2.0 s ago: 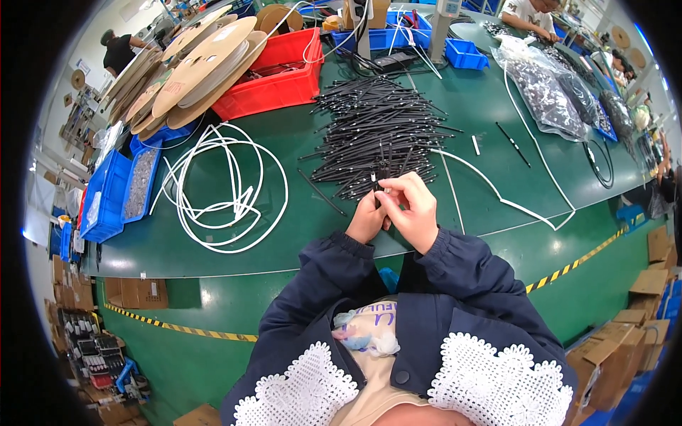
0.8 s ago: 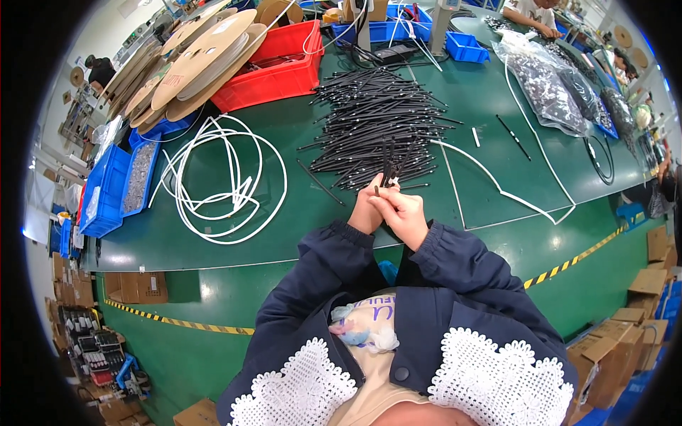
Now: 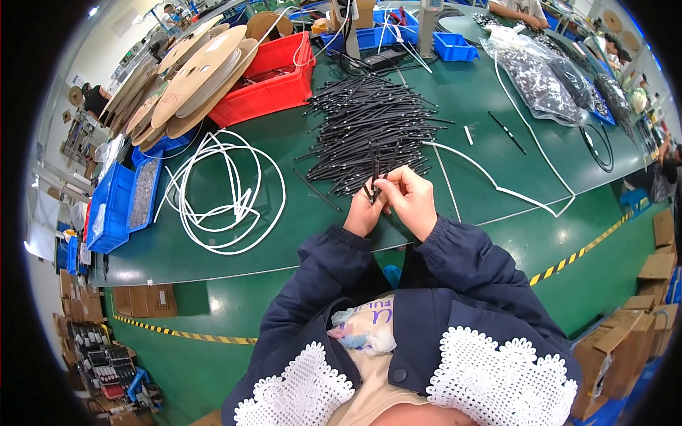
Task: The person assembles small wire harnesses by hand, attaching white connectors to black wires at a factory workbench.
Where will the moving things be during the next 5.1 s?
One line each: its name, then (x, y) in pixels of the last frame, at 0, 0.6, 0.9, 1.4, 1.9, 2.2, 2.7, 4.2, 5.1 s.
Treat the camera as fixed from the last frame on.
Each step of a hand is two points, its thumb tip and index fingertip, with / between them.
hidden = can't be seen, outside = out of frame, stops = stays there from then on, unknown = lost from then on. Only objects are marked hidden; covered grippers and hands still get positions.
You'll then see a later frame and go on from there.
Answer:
bundle of black wires with white sleeves: (374, 185) (374, 185) (373, 185) (381, 197) (376, 195) (381, 190) (375, 192) (388, 186) (396, 195)
left hand: (388, 186)/(389, 181) (386, 194)/(386, 184) (385, 192)/(391, 187) (393, 207)/(394, 193) (392, 207)/(390, 188) (390, 202)/(389, 192) (394, 207)/(391, 175) (394, 206)/(398, 188) (399, 217)/(403, 197)
right hand: (380, 181)/(387, 183) (375, 198)/(381, 193) (391, 181)/(389, 161) (384, 204)/(374, 194) (378, 197)/(368, 188) (377, 188)/(370, 184) (376, 192)/(370, 188) (379, 195)/(372, 187) (381, 215)/(365, 200)

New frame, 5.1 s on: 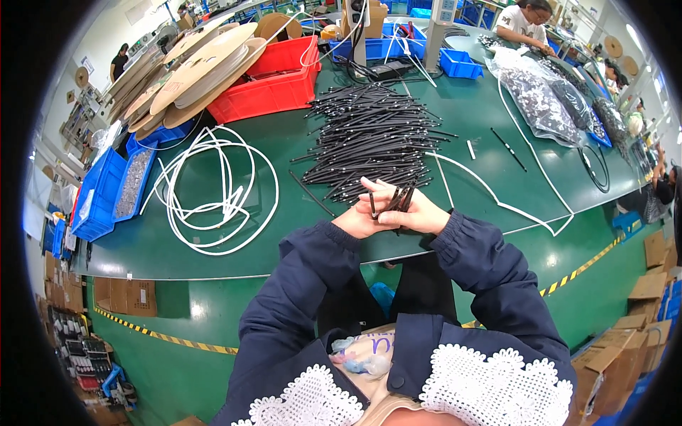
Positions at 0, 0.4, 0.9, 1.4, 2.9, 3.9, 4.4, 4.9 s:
bundle of black wires with white sleeves: (396, 203) (394, 200) (394, 205) (390, 208) (331, 209) (249, 182) (262, 194) (268, 197)
left hand: (397, 228)/(403, 207) (398, 225)/(405, 205) (398, 225)/(406, 220) (399, 224)/(403, 219) (337, 222)/(348, 226) (251, 199)/(246, 195) (254, 215)/(242, 207) (258, 227)/(250, 217)
right hand: (380, 223)/(364, 206) (375, 219)/(364, 202) (397, 215)/(395, 207) (398, 219)/(398, 207) (394, 229)/(390, 223) (400, 215)/(400, 212) (452, 188)/(453, 185) (473, 179)/(477, 178)

